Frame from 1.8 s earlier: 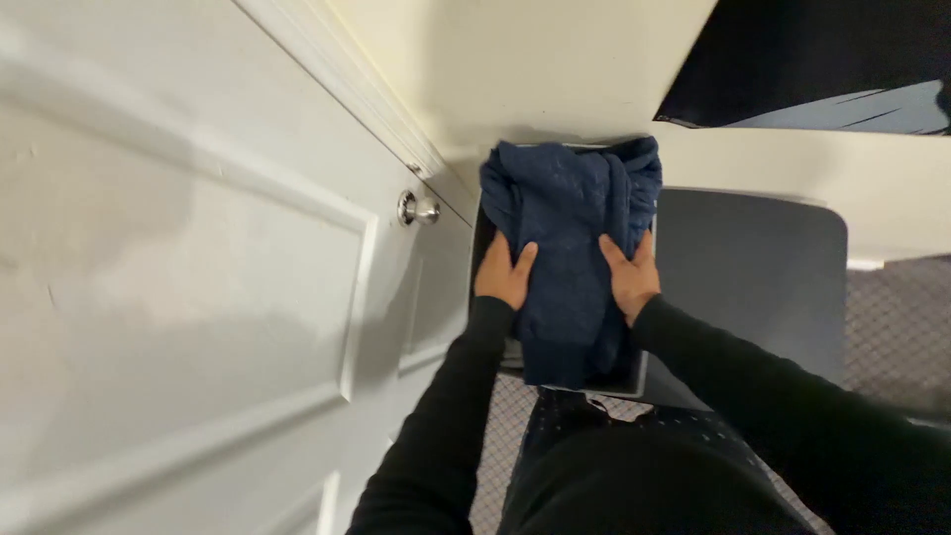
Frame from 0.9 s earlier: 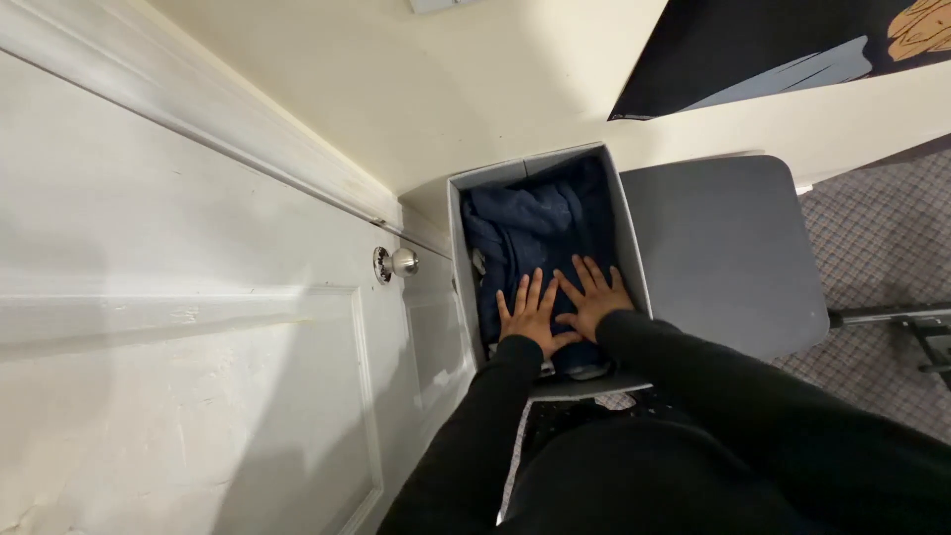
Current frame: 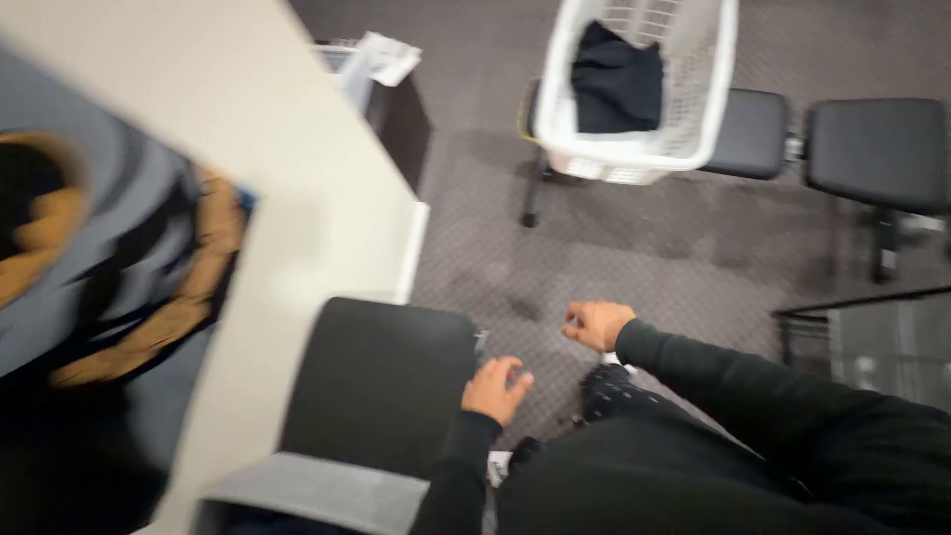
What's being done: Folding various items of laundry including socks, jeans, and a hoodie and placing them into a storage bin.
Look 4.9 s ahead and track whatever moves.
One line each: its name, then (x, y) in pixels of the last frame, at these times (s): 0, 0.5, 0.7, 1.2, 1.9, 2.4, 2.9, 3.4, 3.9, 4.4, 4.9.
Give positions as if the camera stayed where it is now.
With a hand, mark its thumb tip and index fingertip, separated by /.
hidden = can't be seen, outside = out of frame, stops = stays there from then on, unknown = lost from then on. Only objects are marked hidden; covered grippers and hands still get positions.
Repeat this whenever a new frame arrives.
dark navy sweatshirt with white logo: (618, 92) (618, 92) (618, 92) (618, 92) (610, 80) (623, 80) (584, 4) (645, 130) (694, 329) (654, 440) (682, 385)
left hand: (532, 373)/(521, 365) (602, 207)/(590, 208) (595, 170)/(586, 173) (588, 129)/(583, 135) (629, 97)/(615, 117) (613, 94)/(607, 87) (531, 13)/(501, 3) (603, 175)/(592, 173) (632, 418)/(609, 413) (590, 447)/(601, 439) (661, 452)/(633, 497)
right hand: (567, 328)/(574, 318) (653, 208)/(654, 211) (637, 183)/(640, 190) (612, 143)/(623, 136) (636, 126)/(626, 112) (661, 74)/(654, 36) outside (611, 78)/(578, 99) (663, 270)/(649, 263) (764, 434)/(702, 396) (647, 362)/(632, 382)

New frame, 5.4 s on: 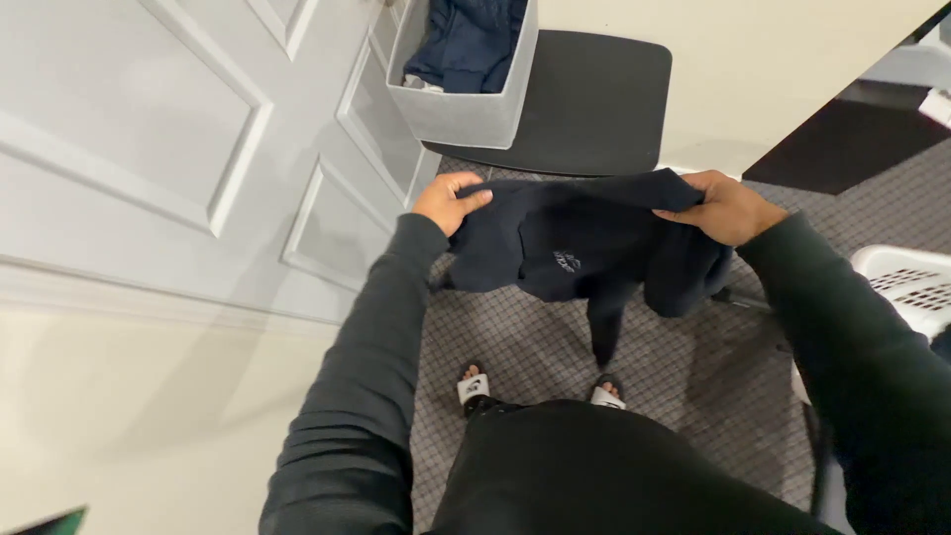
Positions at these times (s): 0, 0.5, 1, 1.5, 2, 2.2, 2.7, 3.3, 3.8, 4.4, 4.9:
dark navy sweatshirt with white logo: (582, 241) (550, 217) (584, 193) (574, 187) (566, 197) (592, 192) (592, 235) (518, 272) (492, 255) (548, 245) (608, 185)
left hand: (490, 195)/(488, 193) (510, 149)/(521, 162) (523, 217)/(524, 183) (495, 190)/(503, 189) (588, 118)/(589, 121) (564, 168)/(585, 145) (502, 179)/(505, 187) (531, 207)/(542, 207) (488, 154)/(493, 160) (483, 232)/(473, 221) (560, 127)/(558, 130)
right hand: (648, 215)/(640, 199) (630, 177)/(636, 118) (581, 170)/(591, 101) (621, 143)/(623, 103) (599, 193)/(617, 115) (631, 161)/(646, 128) (726, 183)/(761, 168) (553, 268)/(536, 246) (533, 278)/(534, 274) (602, 261)/(608, 246) (677, 147)/(676, 159)

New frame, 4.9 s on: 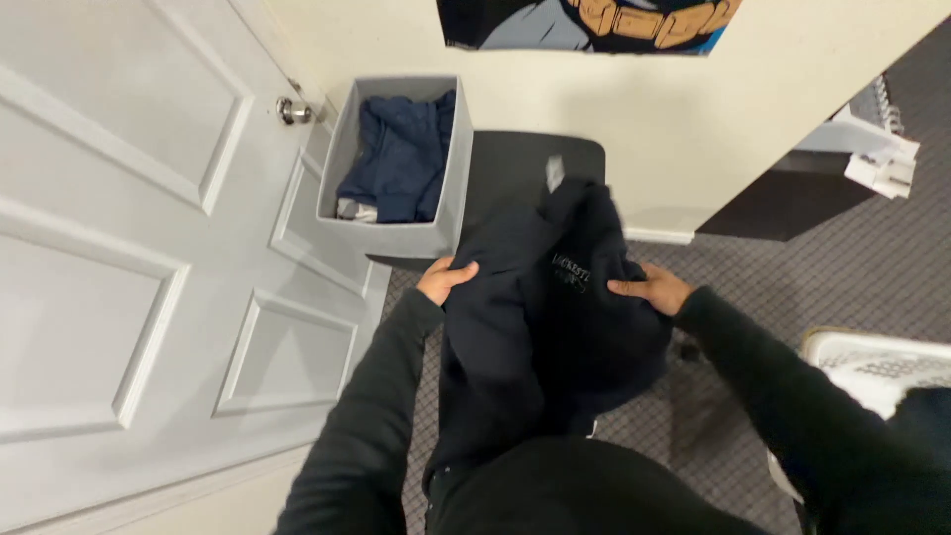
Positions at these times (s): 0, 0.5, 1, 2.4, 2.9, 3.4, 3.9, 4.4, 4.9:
dark navy sweatshirt with white logo: (542, 312) (550, 235) (542, 183) (549, 210) (538, 205) (535, 210) (535, 210) (541, 209) (534, 192)
left hand: (487, 256)/(487, 255) (496, 224)/(496, 207) (506, 125)/(495, 94) (480, 286)/(501, 263) (465, 297)/(485, 267) (497, 298)/(458, 299) (496, 294)/(486, 294) (482, 230)/(459, 236) (479, 198)/(465, 188)
right hand: (604, 274)/(607, 277) (585, 213)/(583, 216) (595, 133)/(632, 120) (614, 288)/(615, 276) (554, 292)/(550, 251) (560, 294)/(549, 252) (518, 261)/(543, 228) (529, 271)/(546, 208) (519, 235)/(518, 203)

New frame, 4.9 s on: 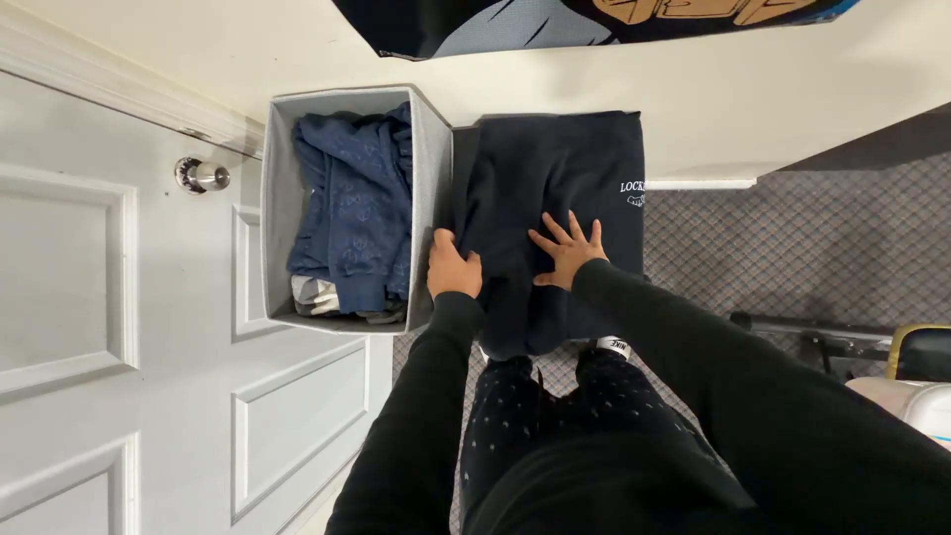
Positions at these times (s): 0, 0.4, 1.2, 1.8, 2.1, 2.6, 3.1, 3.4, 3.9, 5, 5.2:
dark navy sweatshirt with white logo: (550, 230) (554, 240) (563, 256) (561, 246) (558, 244) (571, 239) (561, 232) (572, 233) (581, 233) (584, 220) (561, 222)
left hand: (477, 259)/(458, 245) (526, 282)/(513, 238) (501, 296)/(503, 284) (530, 257)/(514, 213) (517, 270)/(503, 189) (540, 305)/(501, 241) (520, 344)/(511, 295) (506, 343)/(508, 287) (500, 312)/(503, 289) (529, 288)/(547, 223) (514, 312)/(511, 248)
right hand: (535, 283)/(531, 235) (564, 272)/(552, 221) (598, 286)/(590, 265) (585, 223)/(594, 189) (597, 263)/(584, 178) (589, 231)/(550, 182) (516, 260)/(501, 235) (539, 348)/(528, 276) (563, 311)/(555, 285) (555, 255)/(591, 176) (522, 275)/(530, 199)

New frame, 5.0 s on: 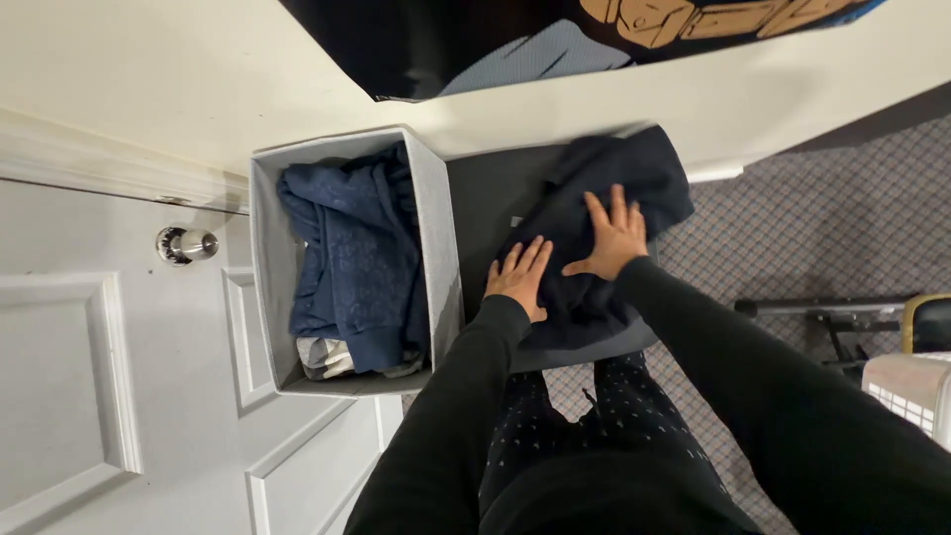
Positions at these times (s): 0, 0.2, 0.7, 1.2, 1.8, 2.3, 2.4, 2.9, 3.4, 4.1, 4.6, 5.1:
dark navy sweatshirt with white logo: (588, 241) (565, 245) (551, 264) (553, 269) (567, 320) (555, 253) (554, 257) (552, 250) (543, 252) (544, 306) (567, 284) (580, 282)
left hand: (540, 316)/(551, 247) (529, 343)/(516, 277) (535, 359)/(519, 308) (510, 338)/(525, 259) (528, 358)/(528, 305) (514, 247)/(510, 216) (522, 261)/(518, 234) (505, 308)/(512, 233) (551, 322)/(543, 259) (520, 372)/(537, 338) (560, 332)/(541, 284) (480, 271)/(501, 257)
right hand: (564, 279)/(590, 195) (531, 304)/(529, 223) (553, 322)/(542, 255) (558, 347)/(544, 270) (589, 339)/(549, 313) (565, 235)/(559, 199) (557, 255)/(549, 218) (570, 310)/(533, 230) (527, 218)/(534, 195) (594, 342)/(580, 330) (662, 191)/(683, 193) (605, 357)/(585, 360)

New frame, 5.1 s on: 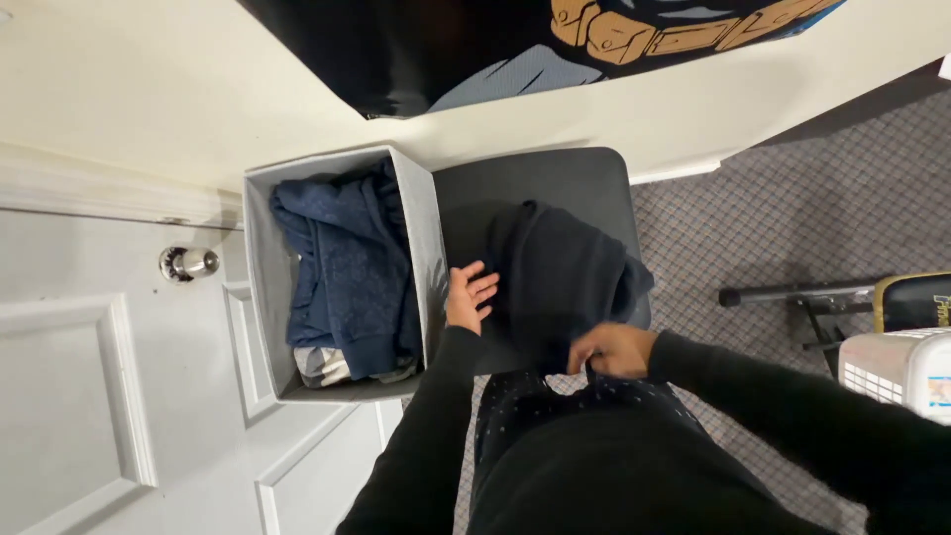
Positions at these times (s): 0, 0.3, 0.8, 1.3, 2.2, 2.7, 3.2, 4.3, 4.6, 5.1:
dark navy sweatshirt with white logo: (565, 282) (567, 280) (561, 291) (541, 283) (328, 296) (299, 251) (318, 225) (307, 268) hidden hidden
left hand: (468, 276)/(488, 261) (551, 267)/(502, 225) (535, 276)/(531, 234) (534, 290)/(500, 244) (354, 267)/(285, 209) (335, 238)/(312, 197) (358, 242)/(341, 198) (498, 388)/(503, 378) (646, 449)/(637, 437) (861, 488)/(841, 477)
right hand: (592, 354)/(572, 358) (592, 274)/(634, 238) (552, 268)/(541, 231) (539, 296)/(545, 239) (355, 302)/(381, 215) (330, 258)/(326, 195) (366, 260)/(352, 204) (528, 364)/(541, 357) (670, 460)/(673, 453) (864, 518)/(857, 508)

